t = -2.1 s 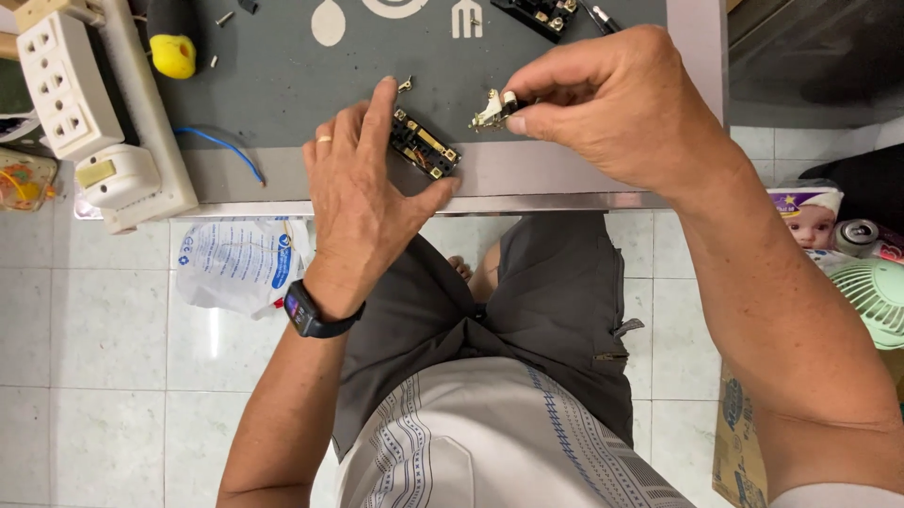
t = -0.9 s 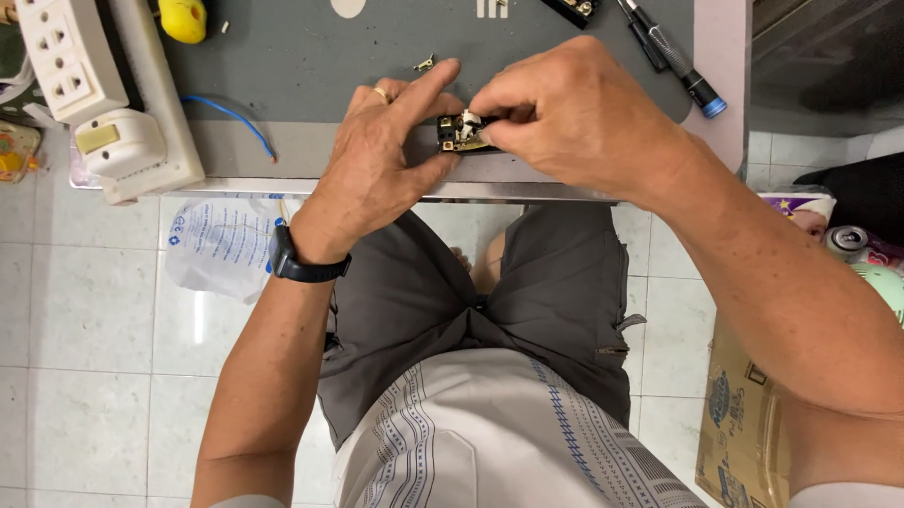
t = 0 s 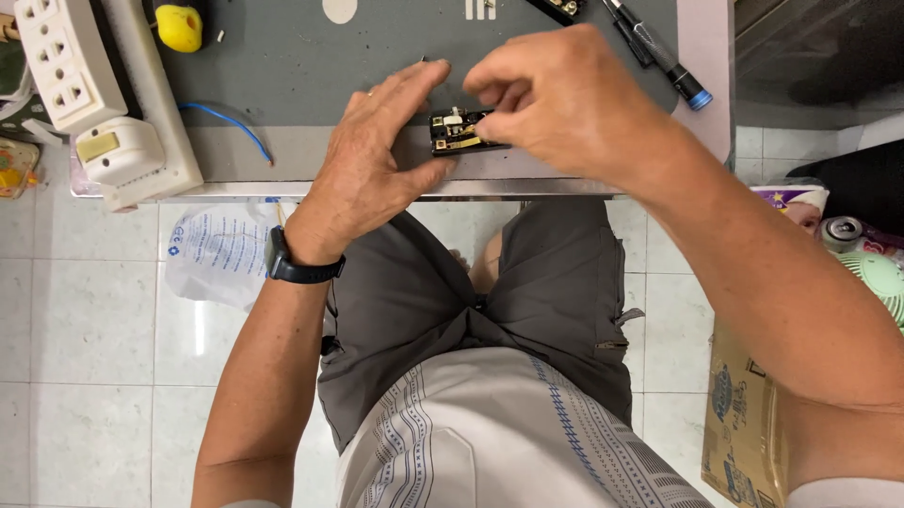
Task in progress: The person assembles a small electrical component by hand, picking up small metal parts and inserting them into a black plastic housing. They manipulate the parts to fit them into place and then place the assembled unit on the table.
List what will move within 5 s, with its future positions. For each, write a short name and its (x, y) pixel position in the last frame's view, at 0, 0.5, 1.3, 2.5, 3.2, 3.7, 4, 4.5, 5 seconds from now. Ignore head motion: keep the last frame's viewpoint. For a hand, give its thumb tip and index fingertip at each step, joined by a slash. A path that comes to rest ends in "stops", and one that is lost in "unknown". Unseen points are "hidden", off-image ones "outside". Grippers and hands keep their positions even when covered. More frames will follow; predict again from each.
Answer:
open black breaker housing with brass strip: (468, 131) (469, 133) (472, 136) (447, 98) (458, 108) stops
metal switch mechanism with white tab: (458, 123) (454, 125) (457, 125) (429, 86) (445, 107) stops
left hand: (444, 166)/(446, 69) (443, 166)/(453, 72) (435, 161)/(452, 88) (434, 128)/(441, 57) (448, 130)/(466, 92) (450, 127)/(461, 71) (441, 131)/(449, 76) (438, 141)/(450, 73) (449, 133)/(448, 66)
right hand: (475, 127)/(467, 96) (539, 125)/(535, 112) (574, 111)/(568, 104) (576, 113)/(568, 113) (565, 120)/(568, 115) (572, 155)/(577, 142) (673, 124)/(692, 152) outside outside

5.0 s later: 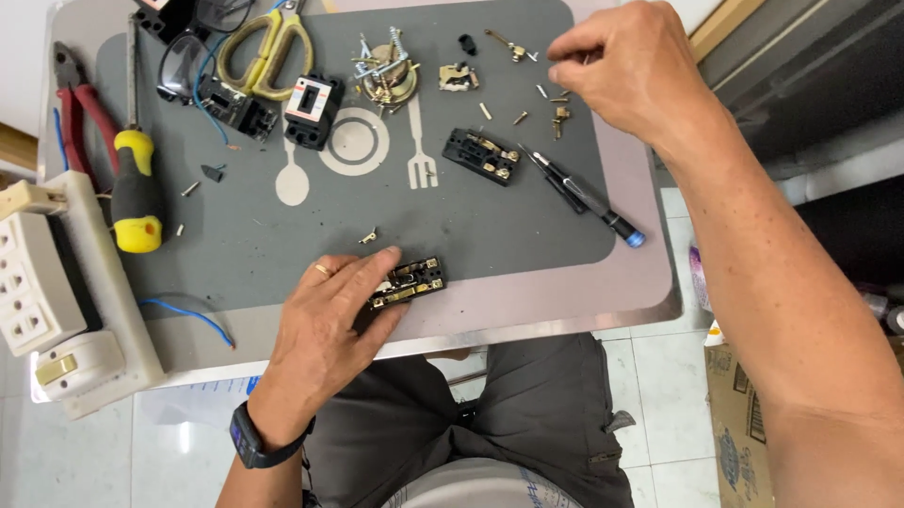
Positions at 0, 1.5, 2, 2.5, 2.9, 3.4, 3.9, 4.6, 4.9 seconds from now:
open black breaker housing with brass strip: (405, 282) (377, 282) (402, 266) (402, 262) (399, 263) (393, 264) (399, 268) stops
metal switch mechanism with white tab: (393, 279) hidden (384, 264) (387, 260) (384, 261) (377, 263) (381, 264) stops
small brass latch piece: (369, 237) hidden (455, 245) stops
black breaker housing with two screw terminals: (482, 155) (482, 155) (482, 155) (482, 155) (482, 155) (483, 148) (505, 101) (485, 186) (485, 184)
left hand: (402, 300)/(391, 252) (366, 300)/(362, 256) (388, 289)/(382, 243) (387, 288)/(377, 238) (384, 289)/(370, 236) (382, 293)/(362, 236) (385, 293)/(368, 237) (403, 399)/(389, 375) (144, 341)/(133, 317)
right hand: (561, 70)/(550, 56) (431, 237)/(427, 235) (459, 243)/(454, 241) (476, 244)/(465, 239) (604, 69)/(642, 21) (489, 167)/(477, 103) (517, 96)/(516, 53) (491, 190)/(486, 153) (546, 210)/(548, 190)

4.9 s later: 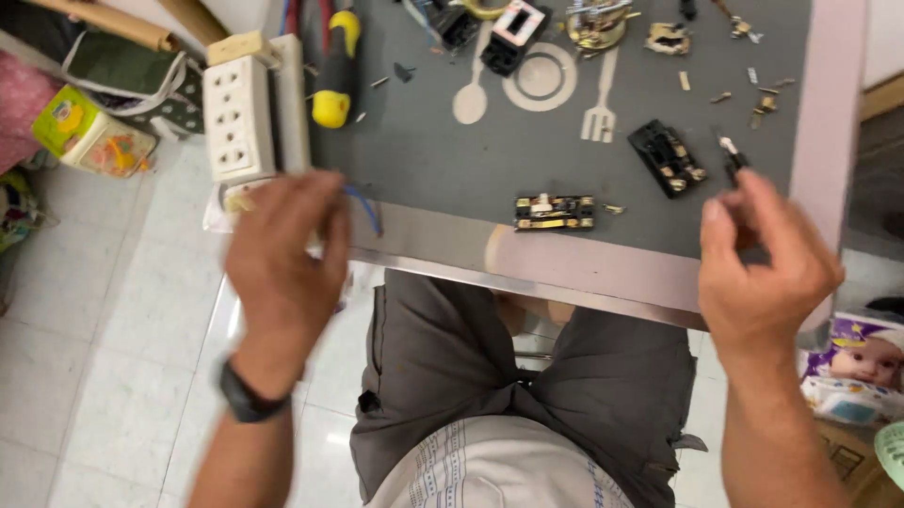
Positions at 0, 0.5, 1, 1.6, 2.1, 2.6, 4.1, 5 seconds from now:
open black breaker housing with brass strip: (554, 212) (554, 212) (554, 212) (554, 212) (554, 212) (554, 215) (641, 250) (641, 250)
metal switch mechanism with white tab: (544, 205) (544, 205) (544, 205) (544, 205) (542, 206) (541, 207) (583, 223) (583, 223)
U-shaped silver wire link: hidden hidden hidden hidden (655, 172) (585, 229) (605, 301) (611, 288)
black circuit breaker with white label: (514, 35) (535, 29) (484, 38) stops
left hand: (335, 202)/(338, 177) (527, 50)/outside (557, 58)/(541, 71) (601, 111)/(600, 134) (641, 177)/(643, 191) (541, 228)/(561, 174) (605, 309)/(611, 297) (595, 288)/(570, 308)
right hand: (728, 199)/(743, 177) (716, 223)/(715, 202) (711, 221)/(712, 203) (687, 210)/(698, 185) (664, 186)/(647, 197) (601, 232)/(594, 250) (609, 290)/(608, 304) (615, 299)/(609, 302)

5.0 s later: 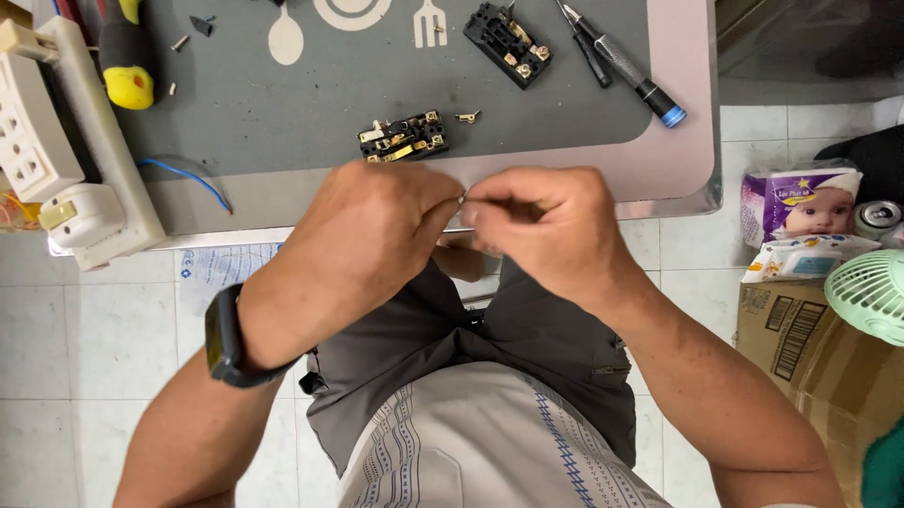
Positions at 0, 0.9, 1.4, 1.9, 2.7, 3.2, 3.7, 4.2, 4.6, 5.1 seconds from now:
small brass latch piece: (468, 117) (491, 128) (511, 137) (487, 134) (485, 162) (482, 189) (476, 195) (506, 185) (514, 204) (487, 196)
U-shaped silver wire link: (462, 199) (577, 87) (530, 103) (511, 128) (500, 162) (487, 189) (481, 194) (499, 180) (505, 195) (486, 191)
left hand: (446, 203)/(425, 233) (493, 73)/(478, 83) (493, 131)/(501, 96) (474, 116)/(481, 98) (475, 140)/(478, 118) (481, 159)/(485, 159) (472, 159)/(485, 158) (489, 191)/(512, 170) (501, 205)/(525, 190) (479, 199)/(486, 177)
right hand: (470, 210)/(464, 214) (592, 93)/(576, 105) (549, 111)/(528, 117) (533, 131)/(517, 149) (520, 163)/(506, 181) (504, 200)/(508, 224) (487, 198)/(492, 227) (517, 181)/(492, 192) (521, 207)/(495, 209) (498, 205)/(479, 199)

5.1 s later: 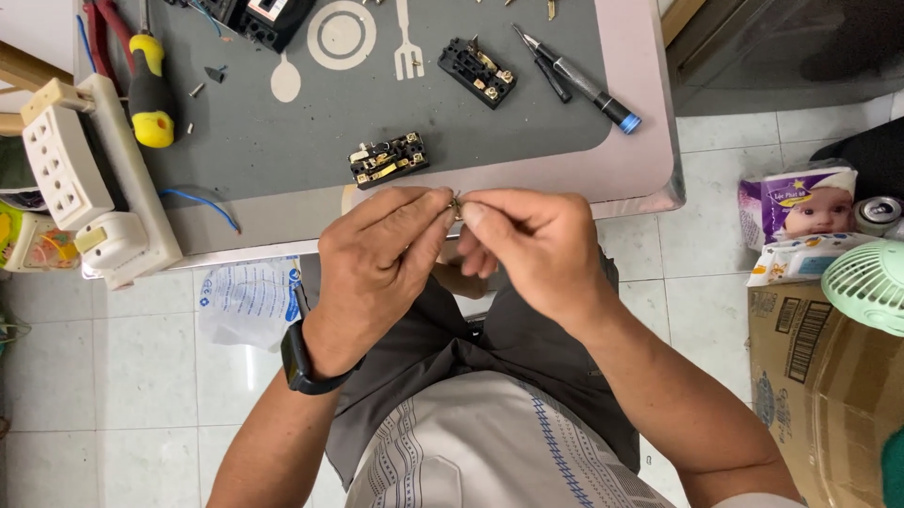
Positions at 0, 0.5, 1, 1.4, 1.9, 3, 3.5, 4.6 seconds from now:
small brass latch piece: (455, 205) (437, 206) (428, 204) (424, 202) (422, 208) (433, 185) (425, 201) (429, 222)
U-shaped silver wire link: (459, 202) (442, 199) (433, 195) (427, 197) (424, 202) hidden (430, 202) (436, 230)
left hand: (450, 208)/(454, 189) (435, 232)/(433, 194) (425, 221)/(422, 189) (416, 216)/(417, 194) (419, 219)/(418, 197) (430, 194)/(435, 162) (421, 203)/(433, 181) (426, 233)/(442, 219)
right hand: (470, 214)/(454, 210) (458, 204)/(445, 198) (444, 199)/(432, 194) (442, 193)/(427, 196) (437, 194)/(425, 205) (443, 183)/(437, 180) (433, 208)/(427, 191) (438, 231)/(444, 240)

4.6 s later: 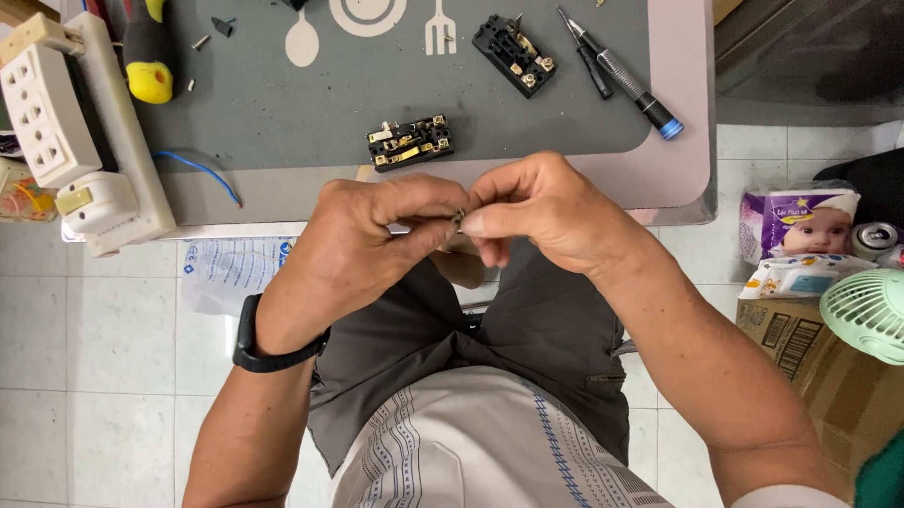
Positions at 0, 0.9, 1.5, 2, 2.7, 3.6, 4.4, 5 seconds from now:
small brass latch piece: (458, 217) (457, 206) (464, 209) (459, 202) (460, 200) (464, 203) (447, 178) (440, 177)
U-shaped silver wire link: (460, 226) (470, 207) (473, 210) (472, 201) (469, 198) (470, 200) (453, 177) (443, 172)
left hand: (452, 229)/(472, 216) (458, 217)/(462, 209) (461, 220)/(465, 194) (456, 215)/(450, 195) (454, 213)/(454, 189) (461, 221)/(464, 201) (441, 192)/(445, 177) (429, 182)/(440, 176)
right hand: (464, 227)/(468, 237) (487, 203)/(477, 208) (483, 208)/(477, 211) (481, 205)/(480, 211) (482, 196)/(480, 208) (476, 208)/(478, 229) (462, 180)/(457, 189) (449, 181)/(440, 177)

